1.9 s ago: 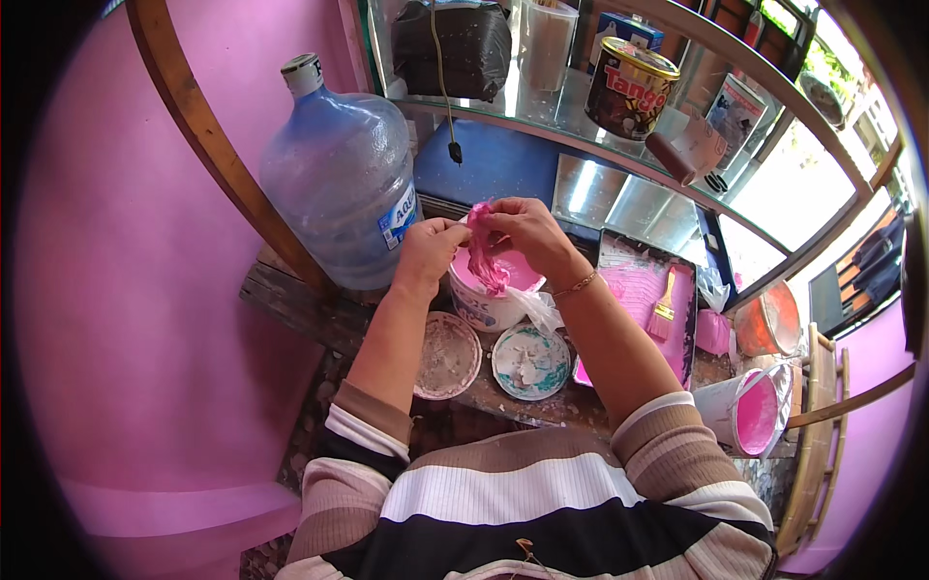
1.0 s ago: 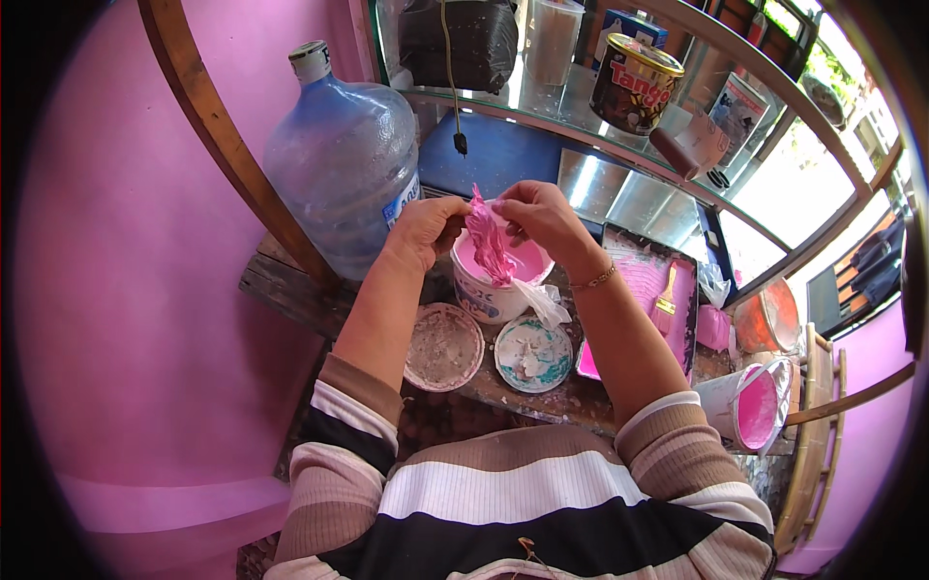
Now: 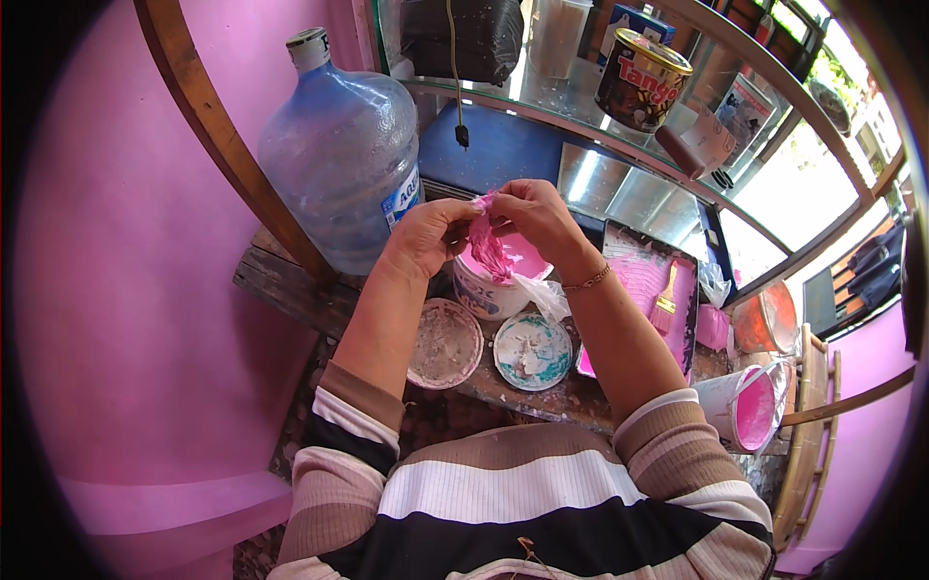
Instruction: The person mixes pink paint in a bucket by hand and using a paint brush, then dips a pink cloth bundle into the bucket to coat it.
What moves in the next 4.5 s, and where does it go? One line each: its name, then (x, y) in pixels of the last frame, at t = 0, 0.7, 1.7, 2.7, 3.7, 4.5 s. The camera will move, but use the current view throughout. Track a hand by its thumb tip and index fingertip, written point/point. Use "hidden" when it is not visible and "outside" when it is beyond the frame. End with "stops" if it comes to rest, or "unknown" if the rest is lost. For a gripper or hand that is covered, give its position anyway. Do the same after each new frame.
pink paint-stained plastic bag: (489, 246) (489, 249) (489, 254) (500, 268) (501, 260) (495, 255)
left hand: (470, 207)/(475, 208) (475, 207)/(473, 209) (477, 211)/(477, 215) (487, 226)/(474, 224) (494, 233)/(489, 233) (490, 218)/(486, 216)
right hand: (490, 200)/(487, 208) (491, 205)/(487, 212) (485, 213)/(491, 222) (507, 244)/(518, 235) (509, 226)/(511, 227) (502, 252)/(504, 238)

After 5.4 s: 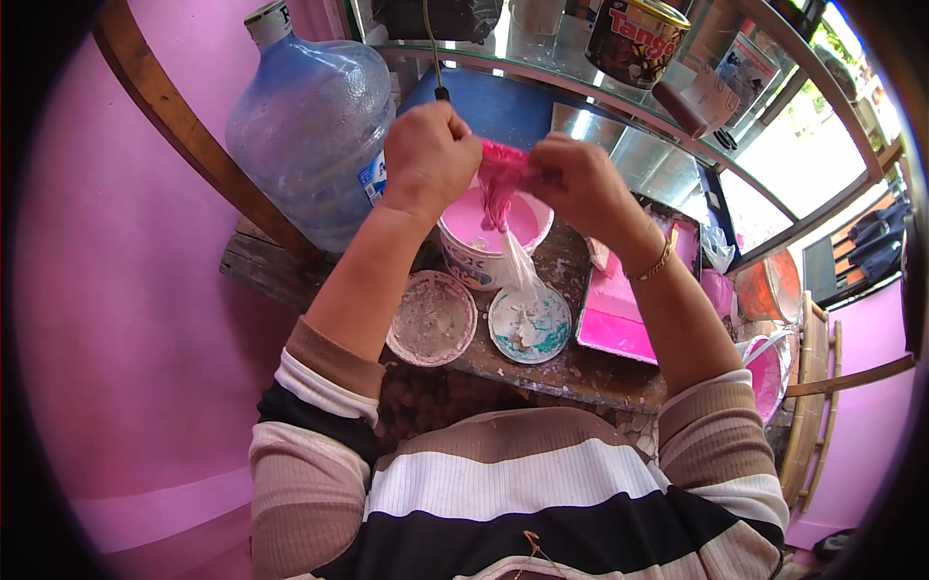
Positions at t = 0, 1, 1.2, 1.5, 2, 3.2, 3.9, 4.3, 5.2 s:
pink paint-stained plastic bag: (499, 188) hidden hidden hidden hidden hidden (491, 186) (493, 203) (481, 185)
left hand: (466, 140)/(457, 140) (475, 216)/(477, 213) (475, 222)/(475, 221) (471, 223)/(472, 221) (476, 214)/(478, 213) (478, 218)/(476, 215) (485, 149)/(481, 152) (484, 170)/(480, 169) (494, 154)/(494, 151)
right hand: (528, 188)/(535, 177) (475, 238)/(475, 237) (478, 239)/(477, 238) (481, 241)/(481, 239) (489, 225)/(486, 223) (497, 220)/(496, 214) (511, 151)/(510, 147) (511, 173)/(509, 169) (514, 170)/(503, 146)

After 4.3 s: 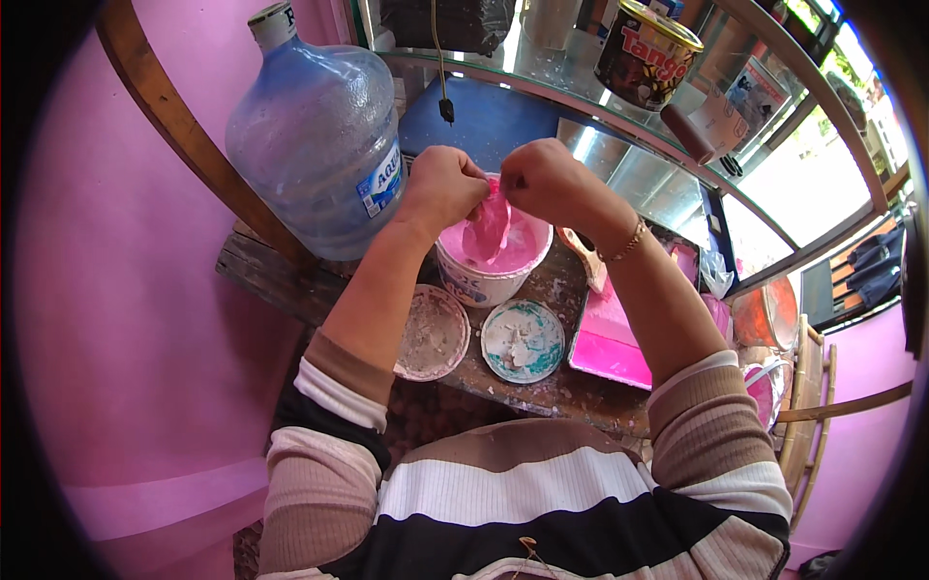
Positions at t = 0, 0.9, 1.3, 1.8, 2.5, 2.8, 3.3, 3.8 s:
pink paint-stained plastic bag: (491, 220) (479, 202) (479, 217) (484, 215) (490, 213) (490, 218) hidden hidden
left hand: (484, 186)/(479, 185) (494, 171)/(494, 168) (476, 216)/(476, 202) (476, 232)/(476, 228) (473, 236)/(474, 228) (477, 241)/(475, 236) (469, 234)/(470, 231) (466, 239)/(470, 235)
right hand: (510, 191)/(508, 186) (514, 188)/(503, 163) (483, 225)/(490, 217) (497, 238)/(495, 236) (495, 239)/(495, 241) (500, 244)/(497, 243) (492, 241)/(490, 238) (485, 250)/(485, 246)

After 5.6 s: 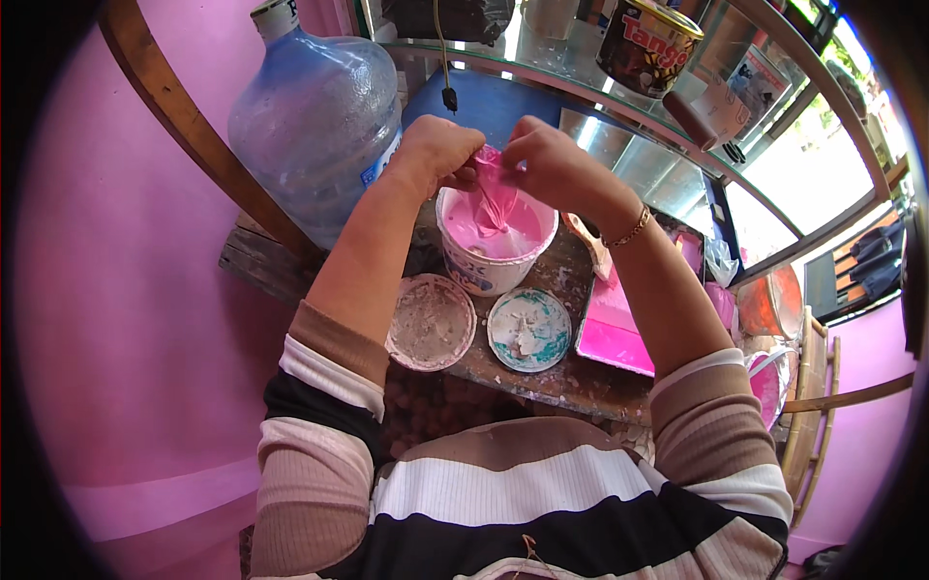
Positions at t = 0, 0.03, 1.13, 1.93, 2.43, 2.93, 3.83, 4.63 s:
pink paint-stained plastic bag: (491, 193) (492, 189) (488, 181) (482, 186) (482, 182) (481, 165) (480, 171) (656, 278)
left hand: (483, 147)/(480, 153) (483, 146)/(480, 153) (488, 201)/(482, 161) (479, 187)/(486, 177) (482, 186)/(484, 173) (501, 192)/(486, 156) (441, 166)/(468, 162) (574, 258)/(610, 249)
right hand: (510, 170)/(505, 164) (512, 169)/(507, 163) (509, 135)/(509, 132) (498, 161)/(495, 150) (497, 158)/(494, 148) (488, 119)/(491, 116) (494, 130)/(499, 127) (729, 269)/(718, 253)

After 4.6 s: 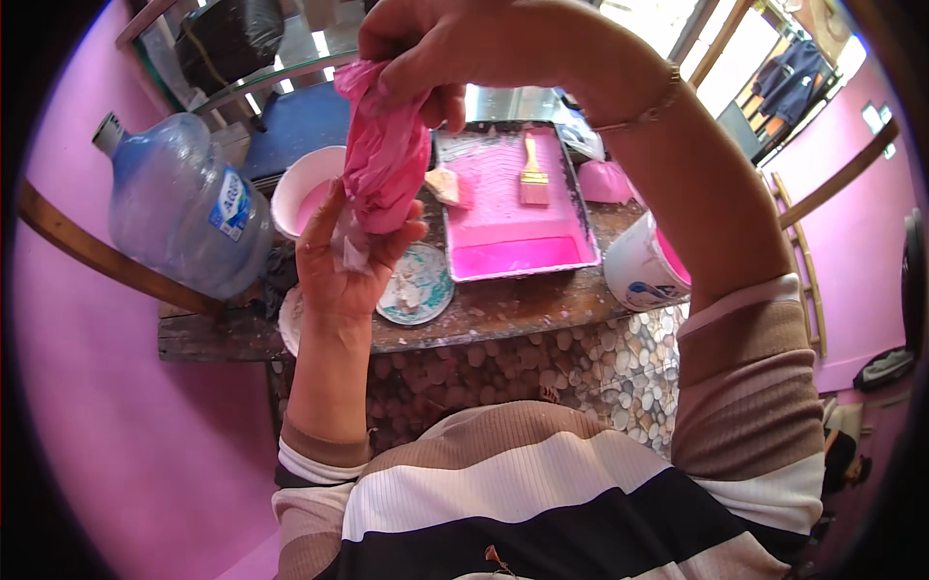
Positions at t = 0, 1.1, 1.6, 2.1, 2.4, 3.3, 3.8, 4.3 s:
pink paint-stained plastic bag: (385, 157) (675, 233) (683, 239) (681, 247) (681, 241) (677, 221) (689, 217) (687, 217)
left hand: (328, 186)/(369, 163) (679, 238)/(668, 224) (685, 215)/(685, 210) (684, 226)/(692, 220) (676, 232)/(681, 225) (686, 221)/(689, 216) (697, 217)/(701, 212) (696, 217)/(700, 212)
right hand: (382, 96)/(391, 94) (682, 228)/(681, 220) (675, 239)/(667, 220) (662, 233)/(660, 227) (652, 236)/(651, 234) (658, 231)/(652, 228) (662, 226)/(660, 222) (659, 223)/(657, 219)

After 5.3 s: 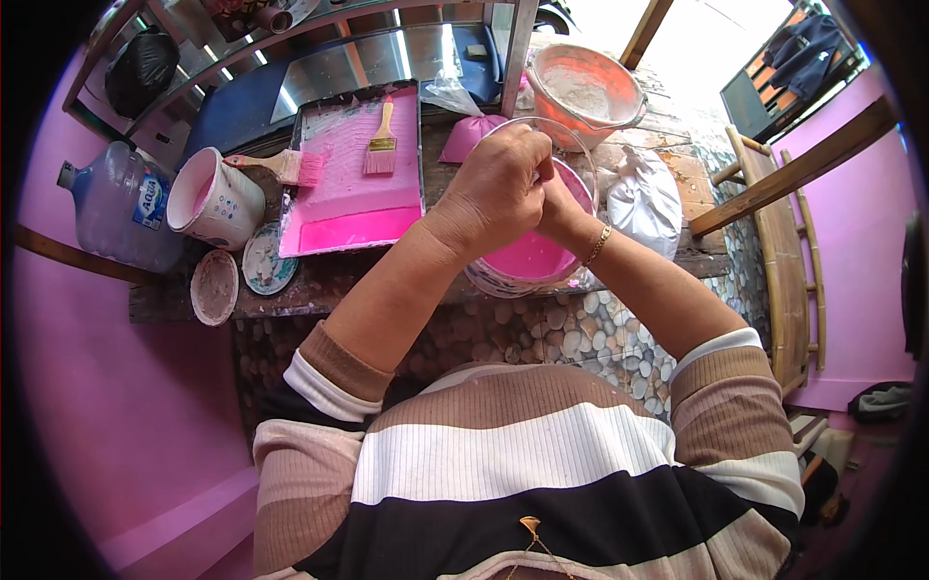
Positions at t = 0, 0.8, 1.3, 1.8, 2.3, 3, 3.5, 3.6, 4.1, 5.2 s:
pink paint-stained plastic bag: hidden (545, 219) hidden hidden hidden (521, 156) (364, 147) (301, 158) (143, 194) (189, 196)
left hand: (537, 176)/(542, 170) (542, 182)/(545, 174) (560, 189)/(565, 182) (561, 184)/(566, 177) (566, 181)/(567, 173) (467, 163)/(481, 166) (351, 202)/(340, 183) (305, 221)/(288, 216) (128, 217)/(124, 216) (179, 175)/(183, 176)
right hand: (499, 192)/(497, 175) (512, 198)/(502, 182) (499, 197)/(503, 168) (498, 196)/(499, 160) (503, 197)/(507, 167) (575, 89)/(549, 103) (410, 35)/(399, 48) (321, 52)/(315, 60) (122, 167)/(125, 164) (178, 183)/(190, 179)

